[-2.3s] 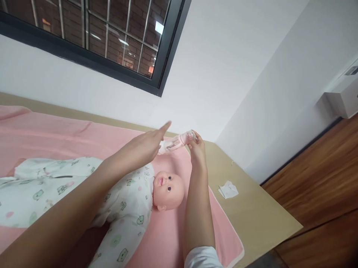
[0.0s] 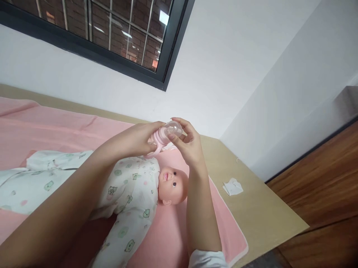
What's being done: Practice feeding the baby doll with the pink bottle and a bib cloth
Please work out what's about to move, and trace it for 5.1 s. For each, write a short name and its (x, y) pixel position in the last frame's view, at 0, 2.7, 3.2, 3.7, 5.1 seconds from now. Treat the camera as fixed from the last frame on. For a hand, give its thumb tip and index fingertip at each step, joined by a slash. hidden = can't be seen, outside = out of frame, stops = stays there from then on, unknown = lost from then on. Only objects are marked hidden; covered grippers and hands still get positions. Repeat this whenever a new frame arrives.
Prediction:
pink baby bottle: (160, 138) (113, 135) (117, 138) stops
clear bottle cap: (174, 130) (186, 157) hidden hidden (188, 160)
baby doll in white patterned onesie: (109, 186) (109, 186) (109, 186) (109, 186) (112, 196)
left hand: (152, 144)/(167, 132) (122, 136)/(107, 117) (129, 128)/(127, 113) (187, 166)/(175, 170) unknown
right hand: (168, 132)/(171, 117) (182, 154)/(191, 151) (179, 156)/(173, 153) (176, 157)/(172, 156) (147, 207)/(160, 196)

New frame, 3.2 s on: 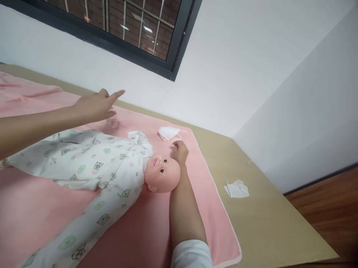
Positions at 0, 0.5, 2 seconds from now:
baby doll in white patterned onesie: (101, 160) (101, 160) (104, 173)
left hand: (126, 111)/(127, 98) (181, 155)/(170, 160) unknown
right hand: (179, 148)/(173, 143) (177, 148)/(172, 147) (134, 189)/(150, 182)

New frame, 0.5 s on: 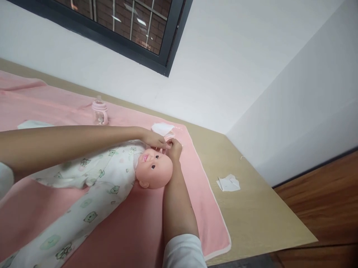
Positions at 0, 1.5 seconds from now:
baby doll in white patterned onesie: (100, 165) (92, 170)
right hand: (170, 144)/(166, 144) (125, 185)/(141, 178)

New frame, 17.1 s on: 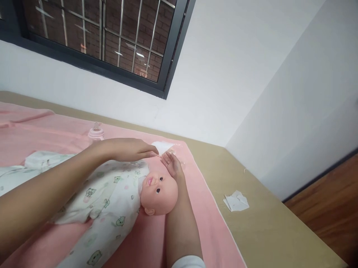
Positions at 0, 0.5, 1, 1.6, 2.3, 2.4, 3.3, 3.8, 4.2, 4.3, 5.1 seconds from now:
white bib cloth: (162, 147) (162, 148) (154, 155) (137, 155) (133, 169) (133, 174) (142, 184) (143, 180) (147, 178) stops
left hand: (155, 153)/(158, 155) (131, 151)/(140, 150) (130, 146)/(142, 134) (125, 156)/(133, 155) (136, 163)/(126, 162) (138, 170)/(127, 166) (143, 179)/(137, 178) (141, 174)/(135, 173) (142, 172)/(148, 171) (143, 171)/(149, 170) (142, 169)/(154, 169)
right hand: (170, 152)/(167, 152) (170, 150)/(169, 148) (155, 145)/(147, 144) (138, 140)/(133, 130) (167, 140)/(169, 130) (168, 146)/(170, 138) (167, 160)/(168, 158) stops

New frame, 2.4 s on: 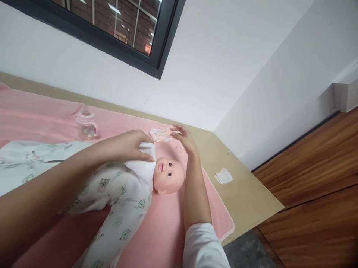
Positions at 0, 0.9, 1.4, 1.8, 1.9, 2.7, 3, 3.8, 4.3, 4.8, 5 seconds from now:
white bib cloth: (144, 162) (152, 171) (151, 166) (154, 164) (154, 165) (156, 164) (155, 171) (156, 168) (156, 166) (150, 165) (150, 166)
left hand: (153, 158)/(141, 155) (155, 166)/(149, 165) (152, 161)/(146, 161) (152, 159)/(155, 158) (152, 159)/(156, 156) (153, 157)/(164, 156) (149, 164)/(164, 168) (147, 163)/(163, 166) (145, 159)/(162, 161) (144, 161)/(157, 163) (146, 165)/(156, 167)
right hand: (172, 133)/(173, 125) (168, 146)/(168, 144) stops

